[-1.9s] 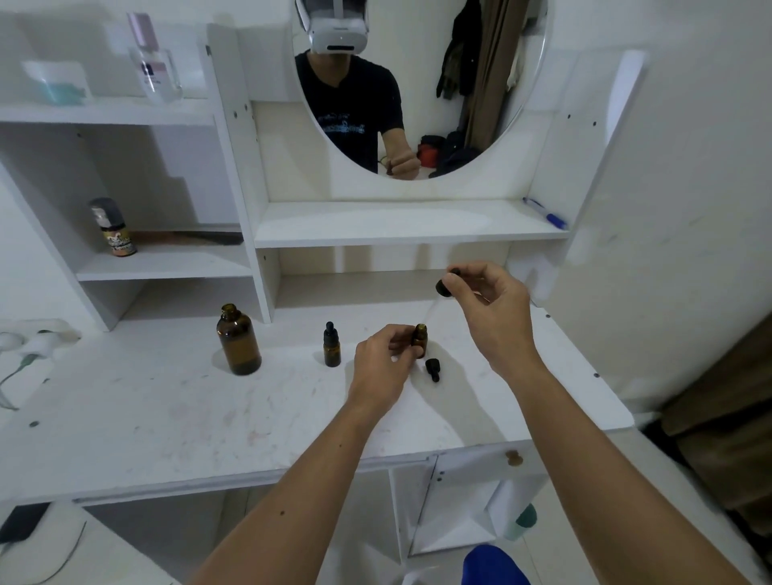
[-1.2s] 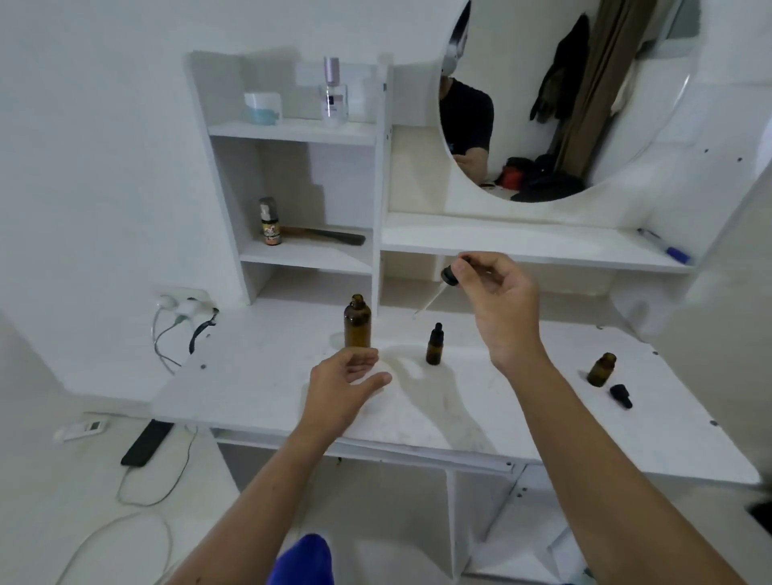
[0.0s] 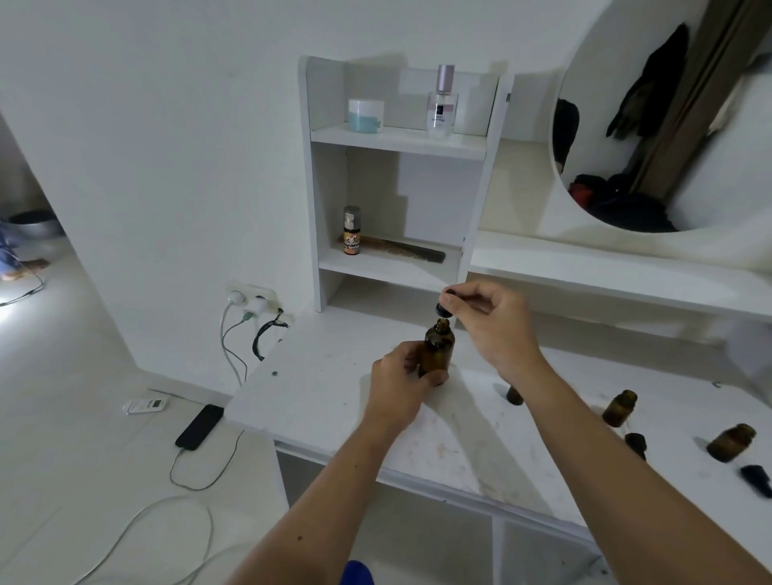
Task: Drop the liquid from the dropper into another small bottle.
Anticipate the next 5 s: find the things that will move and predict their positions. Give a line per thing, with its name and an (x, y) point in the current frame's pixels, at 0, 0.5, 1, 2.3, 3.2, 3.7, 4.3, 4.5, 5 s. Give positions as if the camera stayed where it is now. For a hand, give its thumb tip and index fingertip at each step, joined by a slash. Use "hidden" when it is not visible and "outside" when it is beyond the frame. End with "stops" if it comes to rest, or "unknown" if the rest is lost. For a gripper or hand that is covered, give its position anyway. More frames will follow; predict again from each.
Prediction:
large glass dropper with black cap: (444, 310) (445, 312) (455, 292) (705, 361) (656, 379) (655, 377) (687, 366) (711, 350) (577, 307)
left hand: (444, 376)/(428, 347) (442, 376)/(427, 347) (444, 372)/(425, 344) (622, 434)/(593, 393) (618, 415)/(616, 400) (616, 416)/(616, 402) (620, 419)/(610, 395) (617, 433)/(589, 390) (459, 413)/(441, 386)
right hand: (444, 299)/(446, 295) (445, 298)/(445, 297) (457, 281)/(461, 277) (725, 352)/(725, 345) (660, 368)/(661, 366) (663, 367)/(664, 365) (702, 355)/(702, 350) (736, 339)/(735, 330) (594, 299)/(600, 287)

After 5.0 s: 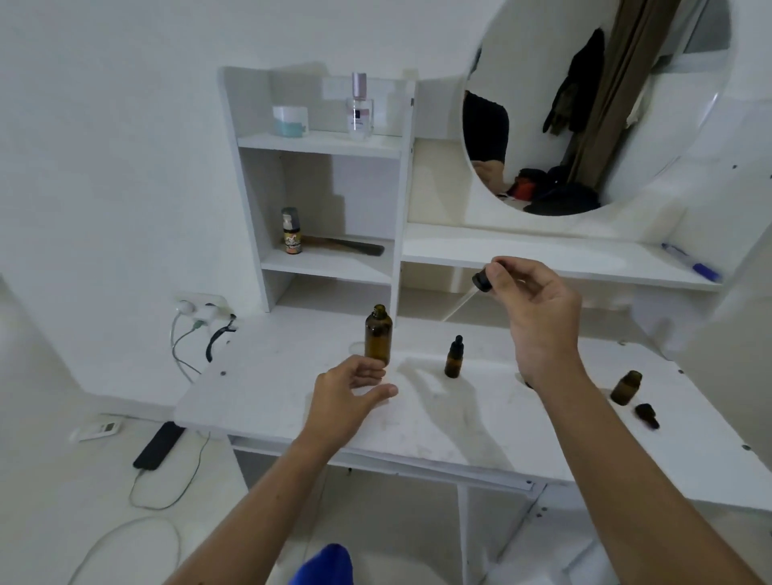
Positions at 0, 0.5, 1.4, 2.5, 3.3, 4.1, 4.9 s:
large glass dropper with black cap: (481, 282) (401, 265) (382, 296) (409, 259) (586, 313) (573, 331) (555, 336)
left hand: (397, 389)/(381, 367) (387, 358)/(359, 330) (383, 354)/(368, 333) (381, 352)/(352, 327) (534, 388)/(511, 357) (539, 374)/(535, 360) (539, 374)/(535, 361)
right hand: (493, 274)/(497, 263) (406, 255)/(408, 249) (382, 283)/(380, 284) (416, 248)/(416, 242) (598, 302)/(599, 296) (583, 322)/(586, 317) (560, 324)/(561, 324)

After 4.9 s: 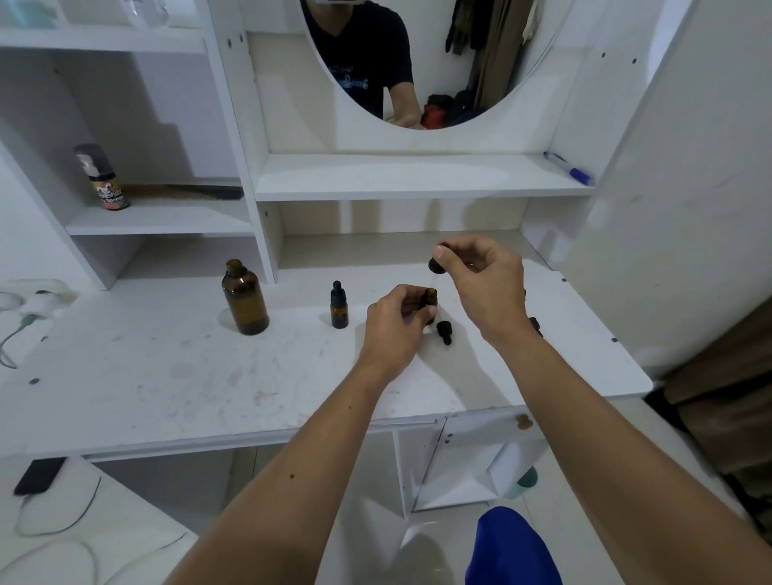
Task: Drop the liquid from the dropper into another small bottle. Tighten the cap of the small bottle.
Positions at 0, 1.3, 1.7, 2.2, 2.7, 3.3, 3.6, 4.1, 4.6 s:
large glass dropper with black cap: (438, 265) (312, 212) (242, 210) (230, 248) (234, 261) stops
small black dropper cap: (445, 332) (445, 332) (445, 332) (445, 332) (445, 332) (445, 332) (445, 332) (445, 330) (469, 302)
left hand: (430, 308)/(426, 295) (260, 340)/(234, 316) (261, 317)/(224, 294) (255, 316)/(231, 295) (259, 315)/(220, 294) (385, 331)/(362, 309) (419, 314)/(402, 291) (425, 309)/(424, 295) (426, 311)/(423, 296)
right hand: (440, 251)/(441, 251) (314, 197)/(323, 191) (240, 195)/(248, 187) (222, 238)/(224, 228) (239, 254)/(245, 238) (418, 290)/(425, 274) (452, 330)/(465, 313) (432, 340)/(452, 325) (469, 312)/(468, 297)

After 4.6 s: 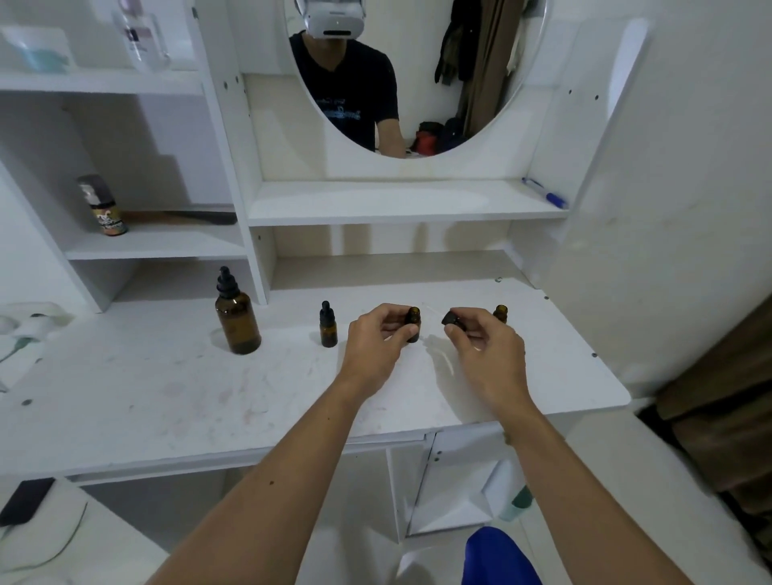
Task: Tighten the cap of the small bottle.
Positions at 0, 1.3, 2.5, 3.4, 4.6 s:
small black dropper cap: (452, 320) (414, 308) stops
left hand: (412, 329)/(409, 314) (412, 328)/(410, 313) (412, 328)/(411, 314) (412, 327)/(408, 313) (400, 348)/(390, 323)
right hand: (453, 329)/(452, 315) (424, 313)/(409, 300) (420, 312)/(413, 299) (420, 311)/(402, 299) (417, 309)/(418, 285)

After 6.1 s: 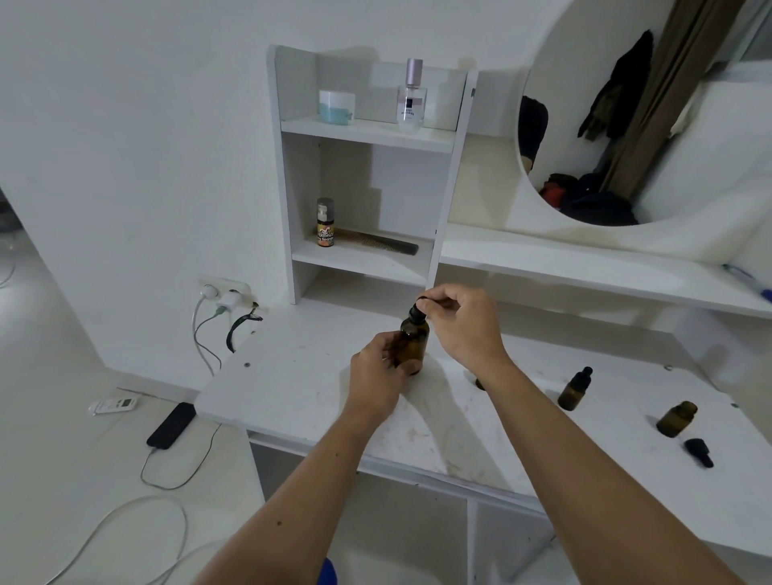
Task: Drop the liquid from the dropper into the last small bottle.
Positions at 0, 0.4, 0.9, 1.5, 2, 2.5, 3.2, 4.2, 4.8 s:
large glass dropper with black cap: (417, 311) (424, 294) (490, 269) (745, 379) outside (728, 387) (719, 385) (597, 334) (458, 272)
left hand: (413, 365)/(399, 338) (415, 364)/(401, 336) (432, 384)/(397, 356) (661, 465)/(628, 418) (694, 438)/(661, 394) (667, 424)/(670, 407) (664, 421)/(669, 406) (516, 437)/(503, 403) (413, 371)/(387, 339)
right hand: (424, 302)/(420, 302) (430, 283)/(427, 280) (503, 257)/(503, 251) (771, 373)/outside outside (743, 381)/(741, 380) (730, 379)/(729, 379) (609, 324)/(619, 319) (467, 263)/(471, 258)

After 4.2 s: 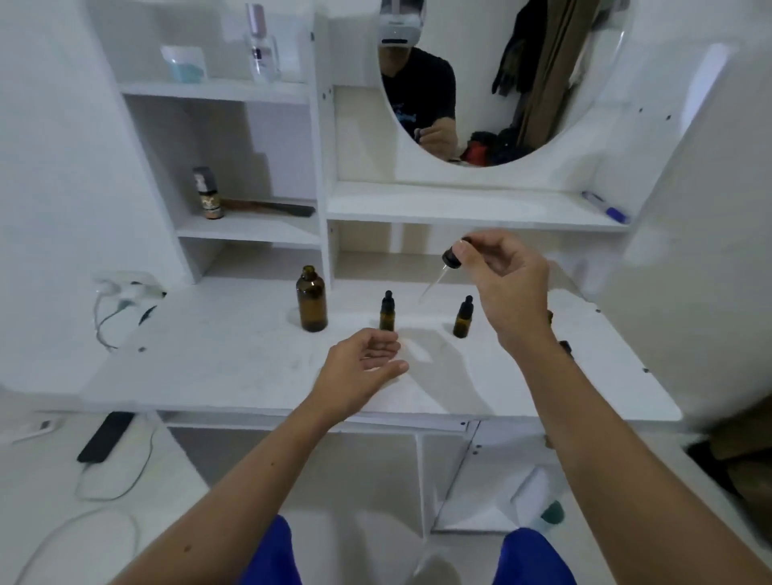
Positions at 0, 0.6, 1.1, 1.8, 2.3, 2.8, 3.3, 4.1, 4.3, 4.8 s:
large glass dropper with black cap: (451, 259) (326, 221) (310, 236) (307, 264) (310, 248) (369, 216) (512, 272) (587, 280) (576, 285) (567, 288)
left hand: (406, 366)/(396, 340) (312, 326)/(285, 301) (314, 321)/(299, 300) (313, 320)/(298, 299) (313, 320)/(299, 299) (323, 326)/(293, 308) (482, 356)/(456, 332) (548, 337)/(532, 312) (542, 335)/(536, 318) (542, 332)/(538, 317)
right hand: (460, 249)/(465, 243) (333, 211)/(335, 206) (313, 226)/(313, 220) (306, 253)/(306, 253) (311, 237)/(311, 233) (377, 201)/(377, 196) (525, 258)/(524, 255) (596, 271)/(596, 269) (584, 277)/(584, 274) (575, 279)/(572, 278)

